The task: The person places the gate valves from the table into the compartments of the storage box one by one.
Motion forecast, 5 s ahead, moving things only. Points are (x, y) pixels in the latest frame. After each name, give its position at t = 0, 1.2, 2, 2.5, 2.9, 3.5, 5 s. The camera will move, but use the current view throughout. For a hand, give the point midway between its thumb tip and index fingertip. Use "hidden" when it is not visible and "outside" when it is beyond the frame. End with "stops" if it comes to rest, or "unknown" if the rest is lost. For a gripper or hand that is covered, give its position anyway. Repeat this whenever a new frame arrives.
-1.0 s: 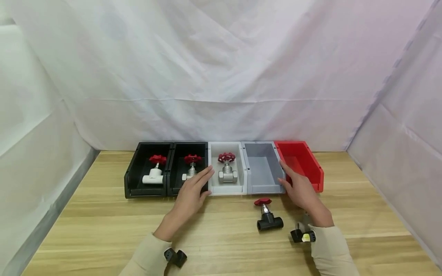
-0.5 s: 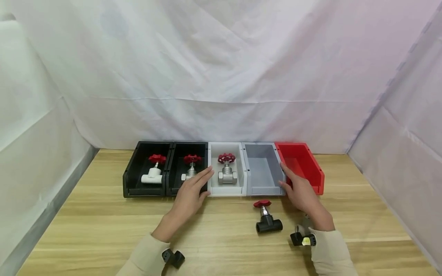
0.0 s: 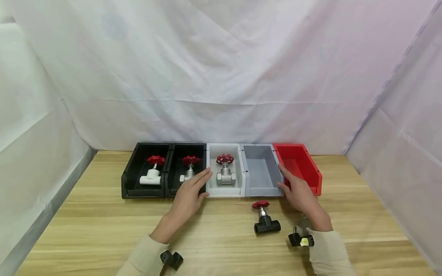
right hand: (280, 176) (282, 188) (265, 222) (260, 228) (257, 229) stops

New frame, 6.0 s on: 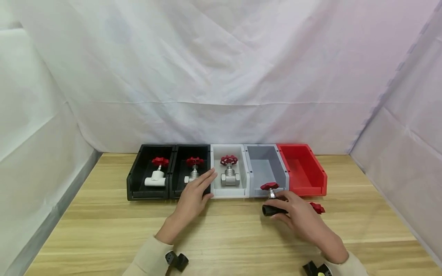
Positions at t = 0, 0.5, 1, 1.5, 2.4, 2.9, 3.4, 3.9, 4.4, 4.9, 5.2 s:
black gate valve with red handwheel: (274, 203) (273, 192) (272, 182) (269, 174) (262, 173) stops
right hand: (269, 213) (269, 201) (268, 192) (264, 183) (258, 181) stops

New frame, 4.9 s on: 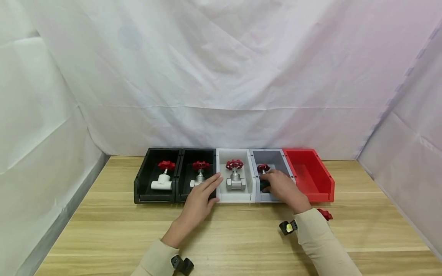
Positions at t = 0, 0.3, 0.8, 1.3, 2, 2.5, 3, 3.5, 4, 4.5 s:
gray-beige gate valve with red handwheel: (326, 220) (326, 220) (326, 220) (326, 220) (326, 220) (326, 220) (326, 220) (323, 229) stops
right hand: (262, 187) (264, 186) (275, 188) (295, 201) (312, 222) (319, 235) (318, 239) (314, 243) stops

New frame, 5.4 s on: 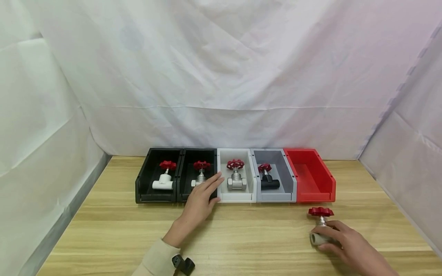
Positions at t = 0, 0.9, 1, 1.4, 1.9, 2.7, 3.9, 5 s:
gray-beige gate valve with red handwheel: (323, 229) (322, 216) (322, 214) (321, 206) (316, 193) (311, 180) (304, 178) (304, 178)
right hand: (317, 245) (318, 229) (318, 226) (317, 218) (314, 205) (309, 190) (301, 185) (300, 185)

